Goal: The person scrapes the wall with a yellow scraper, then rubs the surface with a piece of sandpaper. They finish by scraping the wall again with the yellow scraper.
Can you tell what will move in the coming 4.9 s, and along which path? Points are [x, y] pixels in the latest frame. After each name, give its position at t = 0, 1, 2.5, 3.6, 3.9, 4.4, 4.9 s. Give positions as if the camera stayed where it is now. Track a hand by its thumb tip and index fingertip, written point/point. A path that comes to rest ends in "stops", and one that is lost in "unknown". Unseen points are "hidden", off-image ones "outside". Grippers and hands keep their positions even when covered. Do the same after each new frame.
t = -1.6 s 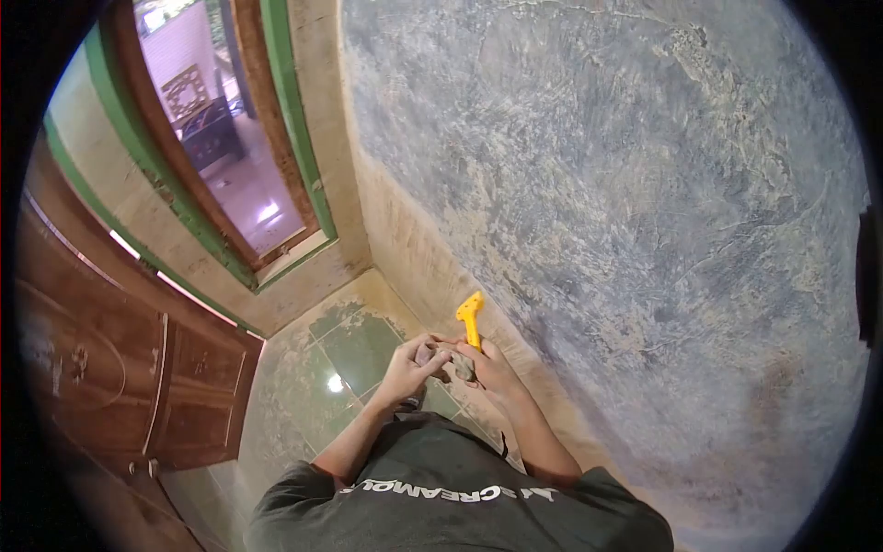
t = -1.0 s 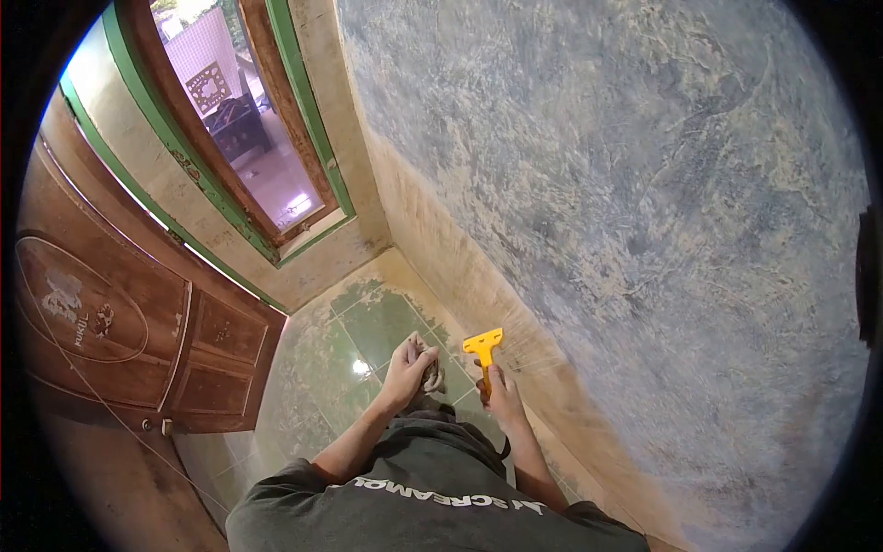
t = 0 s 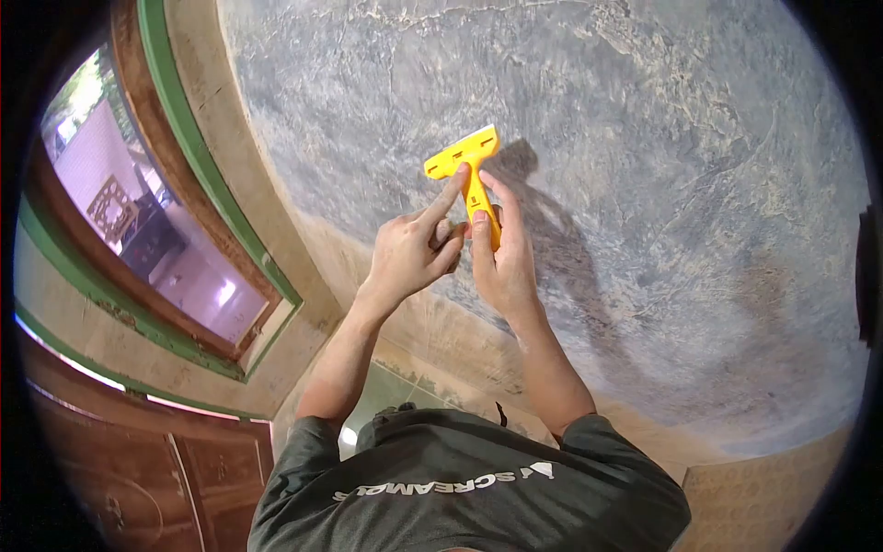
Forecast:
yellow scraper: [470, 174] [486, 171] [428, 203] [498, 184] [501, 188] [495, 180] [491, 175]
crumpled grey sandpaper: [441, 237] [452, 213] hidden [468, 226] [467, 227] [461, 220] [460, 210]
left hand: [455, 237]/[458, 171] [467, 220]/[477, 161] [428, 251]/[417, 193] [480, 233]/[490, 173] [476, 235]/[492, 175] [472, 225]/[486, 165] [470, 220]/[486, 158]
right hand: [483, 218]/[488, 180] [486, 200]/[493, 172] [416, 228]/[436, 197] [494, 217]/[507, 190] [498, 218]/[507, 195] [489, 208]/[496, 190] [486, 205]/[493, 189]

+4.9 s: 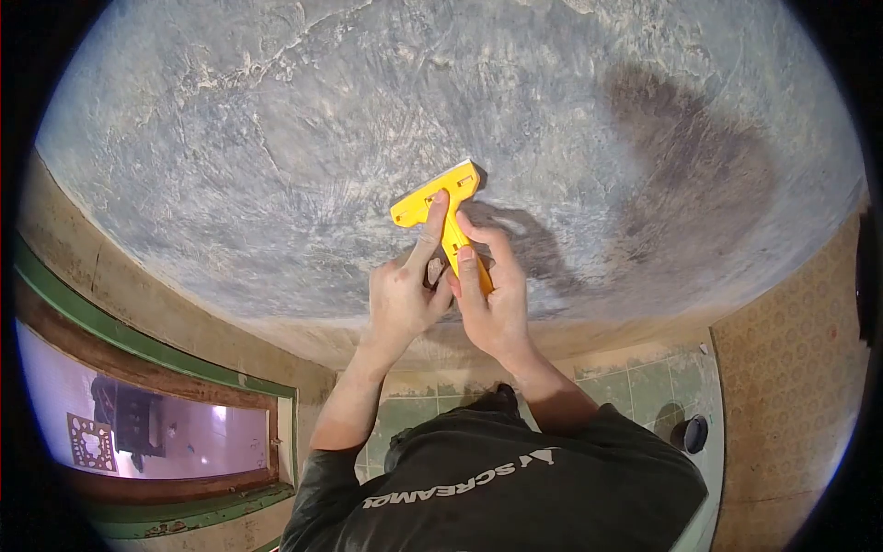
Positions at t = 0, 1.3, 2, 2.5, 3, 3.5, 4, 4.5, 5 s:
yellow scraper: [450, 214] [406, 168] [421, 199] [436, 272] [432, 245] [424, 231] [251, 241] [457, 248] [281, 264]
crumpled grey sandpaper: [435, 270] [405, 242] [431, 272] [445, 330] [449, 312] [445, 306] [331, 321] [458, 315] [353, 331]
left hand: [447, 272]/[435, 198] [425, 248]/[388, 165] [443, 265]/[401, 196] [456, 318]/[427, 267] [460, 305]/[422, 248] [454, 298]/[417, 238] [320, 279]/[266, 249] [470, 307]/[453, 256] [343, 299]/[301, 271]
right hand: [466, 256]/[461, 230] [436, 213]/[424, 186] [443, 230]/[434, 208] [451, 303]/[445, 273] [441, 272]/[432, 247] [437, 259]/[428, 235] [273, 263]/[269, 246] [473, 273]/[461, 248] [302, 278]/[294, 265]

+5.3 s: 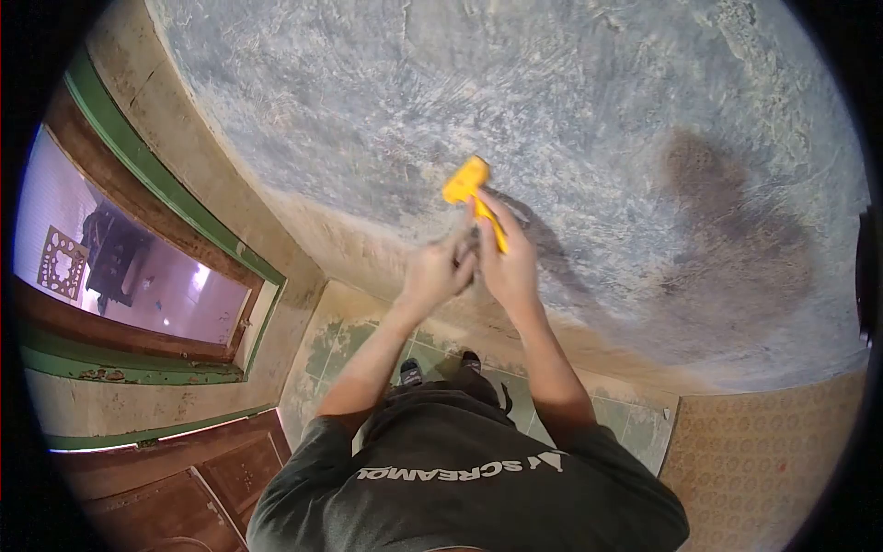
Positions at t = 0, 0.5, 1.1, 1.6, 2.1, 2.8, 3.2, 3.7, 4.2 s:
yellow scraper: [475, 195] [583, 226] [424, 125] [624, 258] [556, 171] [460, 139] [578, 198] [498, 68] [577, 185]
crumpled grey sandpaper: [462, 253] [455, 248] [446, 242] [497, 236] [549, 230] [455, 204] [549, 250] [484, 144] [556, 244]
left hand: [471, 251]/[466, 200] [558, 273]/[580, 225] [451, 193]/[416, 139] [611, 301]/[614, 254] [559, 232]/[549, 173] [471, 198]/[452, 144] [553, 247]/[578, 194] [520, 145]/[493, 67] [566, 242]/[571, 180]
right hand: [485, 220]/[483, 195] [592, 248]/[591, 231] [447, 164]/[439, 136] [638, 283]/[632, 259] [578, 200]/[572, 176] [477, 173]/[474, 143] [585, 227]/[583, 207] [529, 105]/[523, 78] [591, 219]/[588, 193]

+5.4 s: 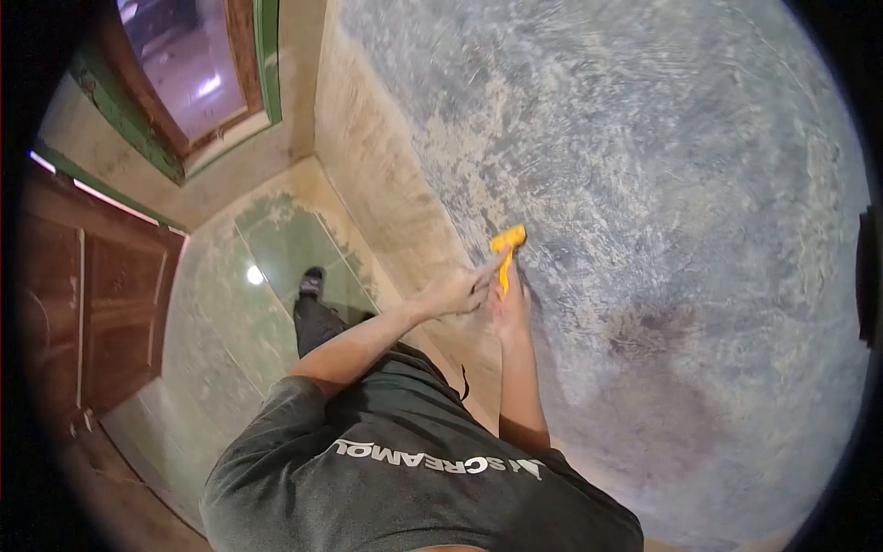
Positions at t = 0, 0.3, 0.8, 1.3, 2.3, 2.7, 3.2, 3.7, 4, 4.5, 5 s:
yellow scraper: [508, 248] [526, 312] [429, 158] [438, 180] [419, 160] [406, 151] [396, 137] [389, 125] [381, 113] [386, 118] [391, 128]
left hand: [486, 289]/[502, 245] [506, 338]/[523, 307] [434, 202]/[427, 166] [434, 218]/[431, 182] [404, 188]/[408, 154] [394, 180]/[397, 143] [385, 176]/[390, 139] [382, 165]/[384, 131] [383, 156]/[378, 122] [384, 158]/[384, 125] [389, 163]/[386, 134]
right hand: [510, 263]/[497, 273] [530, 321]/[516, 333] [438, 170]/[430, 188] [440, 184]/[429, 188] [415, 166]/[408, 176] [408, 151]/[398, 165] [393, 137]/[384, 145] [388, 130]/[381, 138] [385, 121]/[378, 131] [391, 126]/[382, 142] [396, 132]/[389, 141]

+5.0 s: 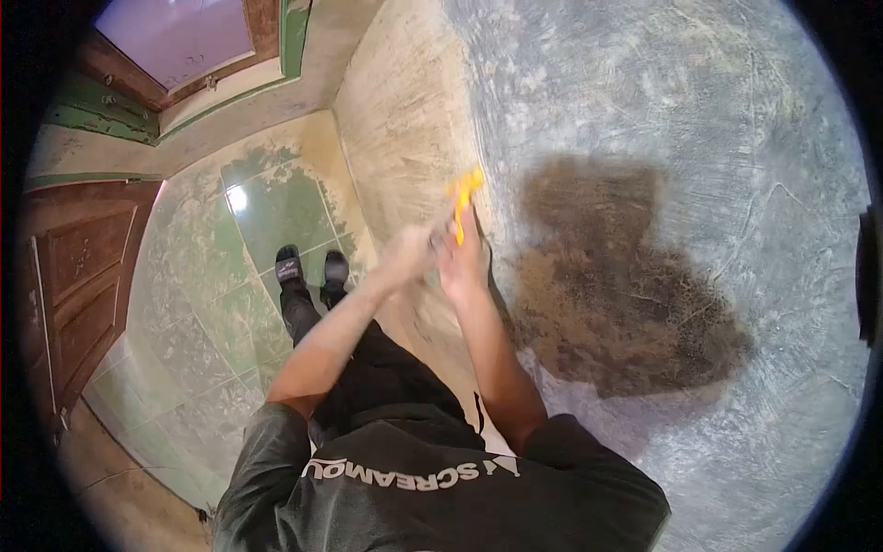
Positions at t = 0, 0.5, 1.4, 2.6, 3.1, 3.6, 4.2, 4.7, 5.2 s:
yellow scraper: [464, 193] [464, 205] [465, 241] [447, 142] [448, 137] [439, 99] [415, 19] [428, 45] [421, 34]
left hand: [445, 245]/[454, 201] [441, 256]/[455, 206] [431, 279]/[453, 234] [419, 186]/[439, 148] [415, 171]/[436, 125] [406, 141]/[426, 100] [389, 84]/[402, 56] [381, 92]/[404, 46] [385, 91]/[406, 54]
right hand: [472, 211]/[454, 212] [471, 218]/[449, 231] [462, 244]/[453, 234] [448, 145]/[435, 145] [443, 134]/[427, 135] [432, 94]/[412, 99] [409, 32]/[393, 51] [417, 34]/[394, 53] [415, 37]/[397, 57]

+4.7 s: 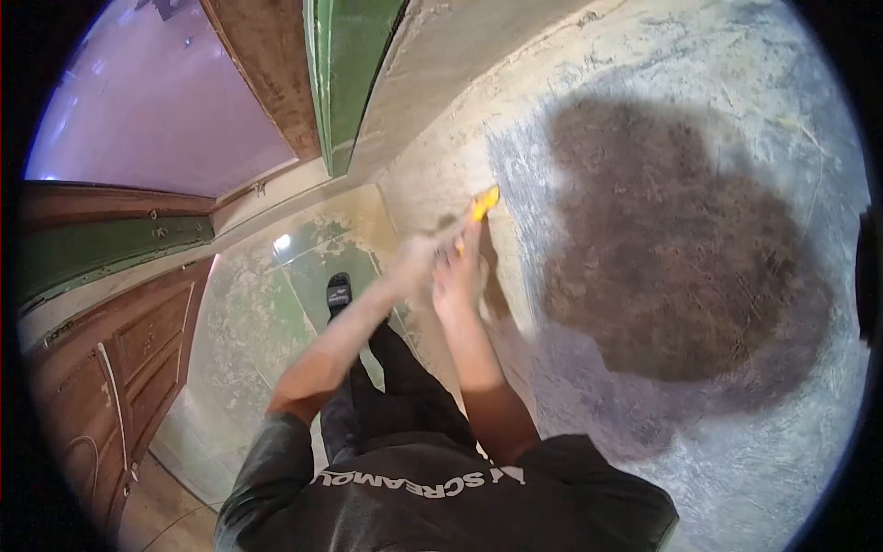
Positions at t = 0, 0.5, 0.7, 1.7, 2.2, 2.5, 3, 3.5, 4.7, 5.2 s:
yellow scraper: [481, 207] [473, 191] [478, 199] [471, 185] [472, 171] [473, 184] [462, 185] [449, 256] [516, 350] [513, 364]
crumpled grey sandpaper: hidden hidden hidden [342, 304] [389, 274] [364, 324] [290, 345] [335, 322] [485, 385] [478, 392]
left hand: [441, 245]/[458, 201] [445, 247]/[460, 207] [439, 244]/[460, 203] [362, 301]/[352, 282] [413, 253]/[404, 228] [377, 289]/[369, 268] [283, 302]/[283, 288] [321, 292]/[324, 281] [515, 360]/[510, 368] [515, 370]/[506, 378]
right hand: [473, 209]/[454, 231] [471, 207]/[456, 230] [468, 204]/[452, 230] [467, 192]/[436, 213] [464, 184]/[450, 212] [464, 185]/[450, 213] [457, 182]/[443, 214] [452, 255]/[437, 278] [516, 363]/[494, 380] [515, 369]/[489, 370]

